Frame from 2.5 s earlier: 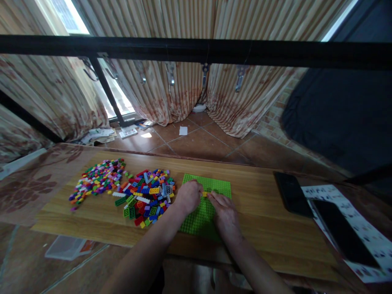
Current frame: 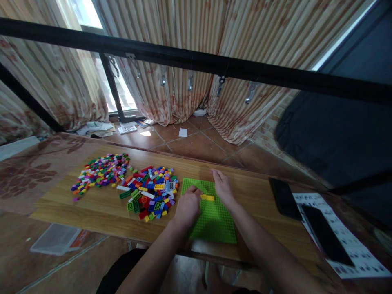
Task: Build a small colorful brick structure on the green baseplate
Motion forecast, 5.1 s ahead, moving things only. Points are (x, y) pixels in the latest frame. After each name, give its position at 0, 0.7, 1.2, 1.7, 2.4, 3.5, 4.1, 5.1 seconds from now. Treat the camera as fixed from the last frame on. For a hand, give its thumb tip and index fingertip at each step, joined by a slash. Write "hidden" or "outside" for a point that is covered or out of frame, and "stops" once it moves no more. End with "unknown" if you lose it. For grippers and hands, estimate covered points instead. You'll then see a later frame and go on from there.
yellow brick: hidden hidden hidden hidden hidden hidden (180, 194) (209, 202)
left hand: (198, 198)/(202, 200) (198, 198)/(202, 200) (195, 198)/(198, 194) (193, 199)/(198, 195) (186, 187)/(191, 184) (188, 215)/(196, 209) (187, 217)/(196, 209) (202, 200)/(207, 200)
right hand: (215, 171)/(209, 171) (205, 177)/(205, 174) (206, 179)/(204, 176) (206, 179)/(204, 173) (193, 178)/(199, 170) (168, 190)/(167, 181) (179, 197)/(177, 199) (206, 205)/(208, 196)

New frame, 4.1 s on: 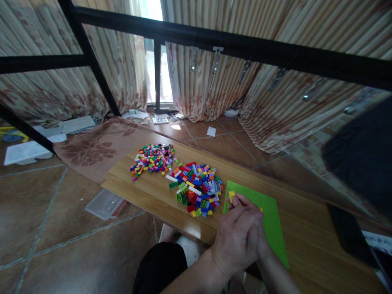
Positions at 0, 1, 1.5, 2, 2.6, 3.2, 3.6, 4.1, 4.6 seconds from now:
yellow brick: (232, 196) (263, 212) (219, 192) hidden hidden hidden hidden (179, 189) (179, 189)
dark green brick: (173, 185) (173, 185) (173, 185) (169, 188) (234, 196) (264, 202) (268, 209) (265, 216) (261, 218)
left hand: (257, 225)/(268, 220) (259, 209)/(260, 210) (224, 193)/(225, 194) (140, 171)/(141, 168) (174, 185)/(175, 184) (176, 181)/(176, 181) (205, 180)/(206, 178) (243, 211)/(245, 203) (243, 213)/(245, 202)
right hand: (233, 199)/(227, 200) (264, 216)/(260, 205) (231, 211)/(232, 199) (170, 188)/(167, 186) (235, 194)/(234, 188) (260, 205)/(262, 195) (268, 213)/(267, 203) (266, 222)/(262, 210) (263, 225)/(261, 215)

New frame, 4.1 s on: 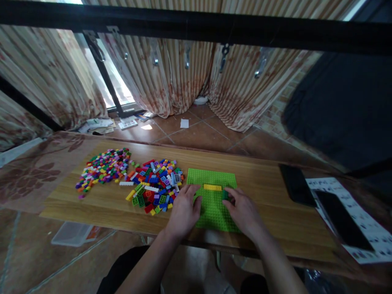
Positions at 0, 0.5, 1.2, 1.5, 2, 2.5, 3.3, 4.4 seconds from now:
dark green brick: (225, 194) (222, 197) (206, 195) stops
right hand: (226, 200)/(223, 190) (223, 203)/(222, 194) (212, 202)/(208, 196) (211, 200)/(209, 202) (211, 199)/(210, 200) (211, 197)/(209, 197) (213, 194)/(209, 193) (209, 197)/(205, 196)

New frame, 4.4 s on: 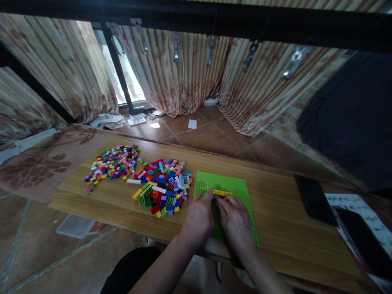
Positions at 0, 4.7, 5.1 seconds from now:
right hand: (218, 203)/(214, 201) (162, 183)/(157, 183) (205, 186)/(201, 173)

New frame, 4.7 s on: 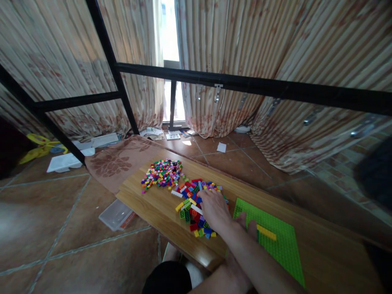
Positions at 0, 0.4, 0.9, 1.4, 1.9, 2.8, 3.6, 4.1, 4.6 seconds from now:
blue brick: hidden (254, 214) (294, 237) (279, 245) (265, 247) (261, 243) stops
right hand: (204, 202)/(198, 200) (256, 219)/(250, 205) (290, 240)/(287, 228) (279, 253)/(272, 234) (271, 258)/(259, 236) (268, 253)/(261, 236) (264, 249)/(259, 242) stops

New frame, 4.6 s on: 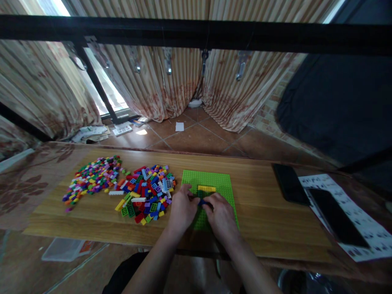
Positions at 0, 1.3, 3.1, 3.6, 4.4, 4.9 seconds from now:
thin white brick: (138, 199) (138, 199) (138, 199) (163, 193) (203, 181) (209, 194)
left hand: (196, 200)/(193, 188) (193, 193)/(196, 190) (192, 211)/(193, 195) (164, 221)/(169, 206) (173, 196)/(174, 188) (190, 194)/(192, 188)
right hand: (205, 204)/(201, 204) (233, 186)/(230, 184) (201, 197)/(200, 190) unknown

